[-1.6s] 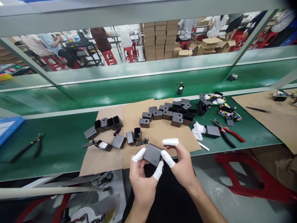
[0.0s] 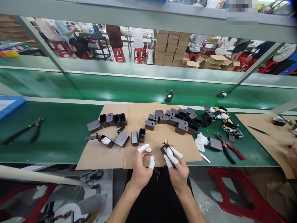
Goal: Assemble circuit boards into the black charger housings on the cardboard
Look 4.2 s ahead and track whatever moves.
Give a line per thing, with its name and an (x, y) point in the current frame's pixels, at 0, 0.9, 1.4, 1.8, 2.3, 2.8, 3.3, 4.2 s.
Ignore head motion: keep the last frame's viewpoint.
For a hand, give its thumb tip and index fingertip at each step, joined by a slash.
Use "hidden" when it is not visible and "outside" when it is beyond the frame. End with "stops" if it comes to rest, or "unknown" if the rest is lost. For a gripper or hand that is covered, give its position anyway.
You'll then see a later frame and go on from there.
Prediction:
black charger housing: (166, 151) (178, 148) (169, 149) (168, 148) (163, 148) (161, 149) (176, 145) (165, 147)
green circuit board with black plug cap: (168, 149) (187, 144) (170, 146) (169, 146) (164, 145) (163, 146) (164, 145) (166, 145)
left hand: (151, 158)/(147, 147) (150, 157)/(148, 147) (150, 157)/(148, 148) (150, 157)/(148, 148) (150, 157)/(149, 148) (148, 158)/(148, 149) (149, 156)/(148, 149) (161, 157)/(157, 143)
right hand: (167, 159)/(167, 155) (181, 152)/(185, 143) (170, 153)/(167, 146) (170, 153)/(167, 146) (166, 153)/(162, 146) (165, 155)/(161, 148) (183, 147)/(179, 139) (165, 151)/(164, 146)

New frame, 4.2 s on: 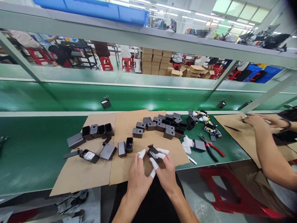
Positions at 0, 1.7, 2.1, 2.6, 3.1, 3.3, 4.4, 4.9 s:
black charger housing: (154, 155) (131, 182) (132, 185) (144, 176) (144, 170) (145, 157) hidden hidden
green circuit board with black plug cap: (155, 152) (144, 175) (144, 179) (151, 174) (158, 150) (157, 145) stops
red and black pliers: (210, 146) (178, 184) (170, 184) (172, 175) (179, 155) (176, 152) (208, 142) (208, 145)
left hand: (150, 165)/(146, 151) (132, 182)/(139, 162) (129, 184)/(138, 169) (142, 180)/(147, 171) (149, 174)/(144, 163) (152, 159)/(146, 154) unknown
right hand: (154, 158)/(153, 153) (190, 198)/(177, 189) (181, 196)/(173, 198) (170, 182)/(174, 177) (179, 155)/(187, 159) (174, 151)/(182, 158) (216, 142)/(215, 143) (216, 125)/(217, 124)

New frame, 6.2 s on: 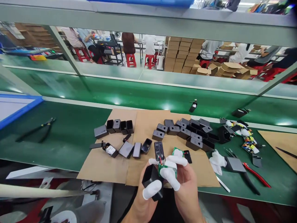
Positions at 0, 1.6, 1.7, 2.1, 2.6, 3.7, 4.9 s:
black charger housing: (152, 181) (176, 202) (179, 206) (176, 212) (177, 210) (178, 209) (176, 207)
green circuit board with black plug cap: (167, 169) outside outside (197, 222) (193, 218) (188, 210) (174, 187)
left hand: (158, 182)/(157, 160) outside/(166, 196) outside/(167, 200) outside/(168, 205) outside/(169, 202) outside/(169, 201) (163, 198)/(173, 184)
right hand: (162, 174)/(167, 162) outside/(200, 192) outside/(197, 193) outside/(194, 201) outside/(191, 201) outside/(185, 194) outside/(182, 187)

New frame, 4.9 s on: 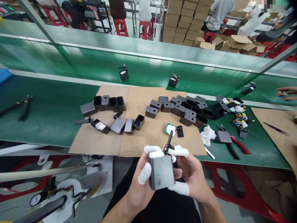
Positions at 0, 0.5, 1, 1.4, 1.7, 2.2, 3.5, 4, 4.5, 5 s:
black charger housing: (162, 172) (168, 157) (170, 160) (170, 161) (171, 162) (160, 149) (149, 137) (155, 136) (179, 140) (159, 137)
green circuit board with black plug cap: (160, 155) hidden hidden hidden hidden hidden (150, 134) (154, 134) (158, 134) (163, 134)
left hand: (149, 164)/(161, 153) (163, 164)/(157, 149) (171, 172)/(158, 153) (166, 171)/(153, 153) (168, 173)/(154, 155) (160, 159)/(146, 146) (138, 146)/(136, 138) (140, 145)/(137, 136) (142, 144)/(138, 136) (142, 146)/(139, 137)
right hand: (167, 194)/(170, 155) (177, 165)/(176, 144) (181, 155)/(171, 142) (179, 151)/(170, 146) (178, 152)/(174, 142) (169, 154)/(173, 139) (151, 146)/(149, 141) (162, 140)/(166, 130) (184, 142)/(178, 136) (163, 145)/(162, 136)

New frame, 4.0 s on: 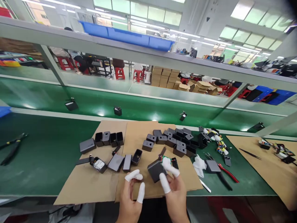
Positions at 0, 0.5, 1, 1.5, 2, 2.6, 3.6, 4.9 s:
black charger housing: (156, 170) (177, 172) (159, 171) (154, 173) (154, 174) (173, 174) (156, 172) (173, 180)
green circuit board with black plug cap: (155, 168) (159, 167) (163, 167) (156, 169) (157, 168) hidden (158, 171) hidden
right hand: (163, 174)/(165, 163) (181, 174)/(176, 169) (164, 179)/(162, 170) (158, 180)/(156, 170) (158, 179)/(158, 171) (175, 175)/(171, 167) (159, 182)/(158, 174) (178, 182)/(168, 175)

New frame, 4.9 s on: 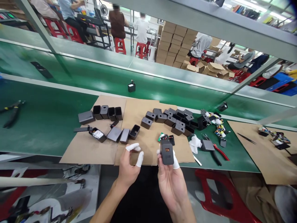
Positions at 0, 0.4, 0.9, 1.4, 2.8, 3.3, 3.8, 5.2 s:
black charger housing: (167, 152) (156, 156) (145, 151) (147, 153) (149, 166) (147, 166) (153, 169) (114, 153)
red and black pliers: (216, 149) (216, 149) (218, 147) (231, 149) (179, 174) (174, 172) (178, 174) (199, 168)
green circuit board with black plug cap: hidden (162, 155) (145, 150) (148, 153) (156, 165) (153, 165) (158, 167) (173, 156)
left hand: (141, 153)/(138, 145) (152, 164)/(151, 147) (157, 150)/(147, 141) (158, 152)/(150, 143) (146, 159)/(152, 160) (142, 162)/(147, 163) (145, 162)/(151, 164) (143, 169)/(148, 170)
right hand: (171, 154)/(162, 148) (159, 160)/(161, 155) (219, 152)/(220, 151) (234, 152)/(224, 149) (186, 181)/(183, 181) (173, 177)/(180, 179) (180, 179)/(184, 178) (203, 171)/(204, 174)

